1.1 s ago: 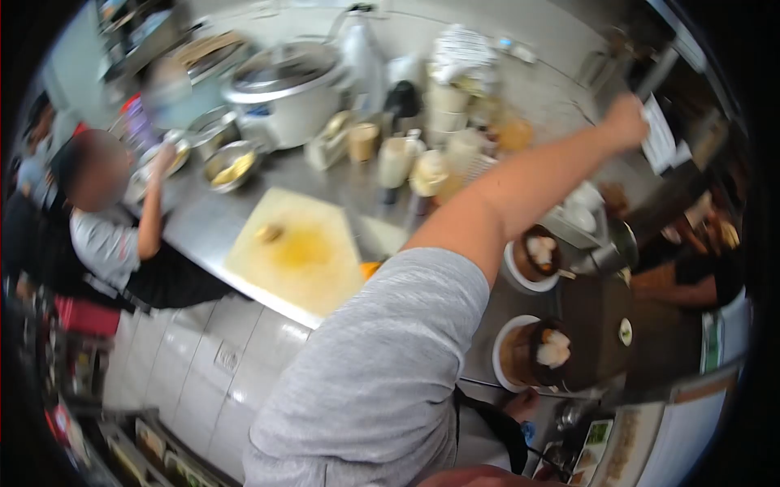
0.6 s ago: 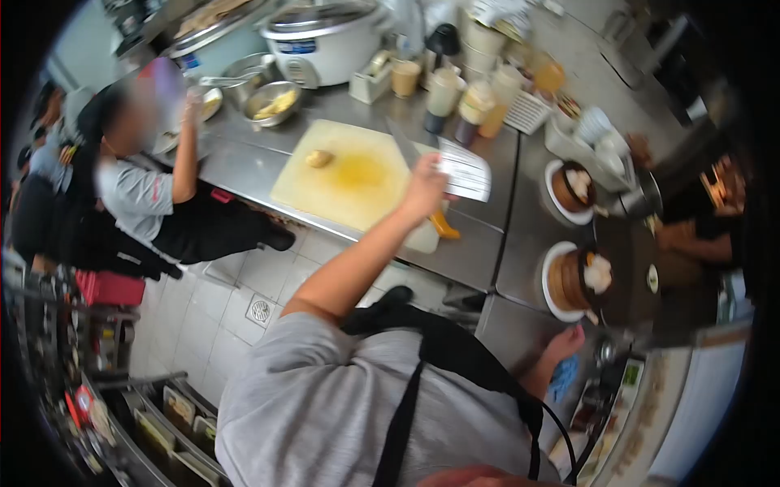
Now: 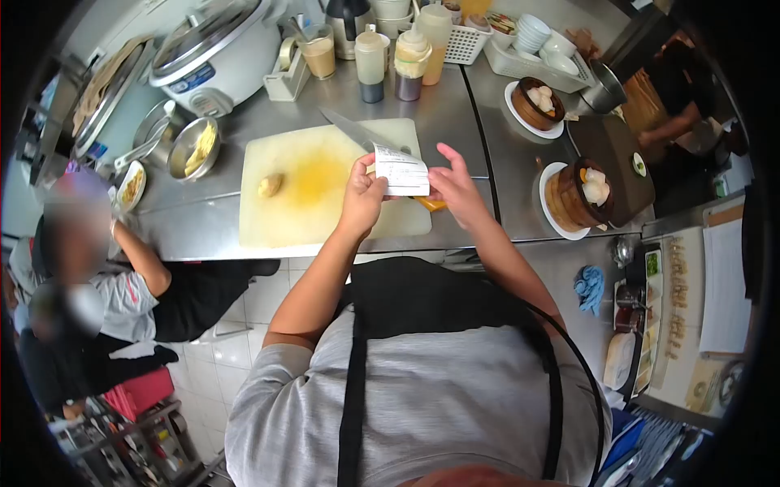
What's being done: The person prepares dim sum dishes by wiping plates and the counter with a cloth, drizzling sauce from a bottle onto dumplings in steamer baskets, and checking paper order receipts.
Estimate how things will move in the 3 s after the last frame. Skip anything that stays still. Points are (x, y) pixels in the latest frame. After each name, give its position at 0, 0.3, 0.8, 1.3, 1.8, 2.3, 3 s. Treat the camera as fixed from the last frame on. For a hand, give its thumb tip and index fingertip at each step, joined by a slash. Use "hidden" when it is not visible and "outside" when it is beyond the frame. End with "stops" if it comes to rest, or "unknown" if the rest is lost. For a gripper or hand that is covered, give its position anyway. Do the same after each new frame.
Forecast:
white paper order receipt: (401, 172) (430, 147) (449, 140) (449, 139) (454, 140) (454, 139) outside
left hand: (385, 178)/(381, 156) (413, 154)/(411, 125) (439, 156)/(444, 139) (442, 161)/(441, 137) (442, 160)/(433, 121) (439, 163)/(441, 129) outside
right hand: (432, 175)/(437, 153) (444, 151)/(453, 127) (464, 148)/(465, 128) (457, 150)/(453, 143) (476, 152)/(471, 146) (474, 156)/(469, 147) (481, 153)/(483, 138)

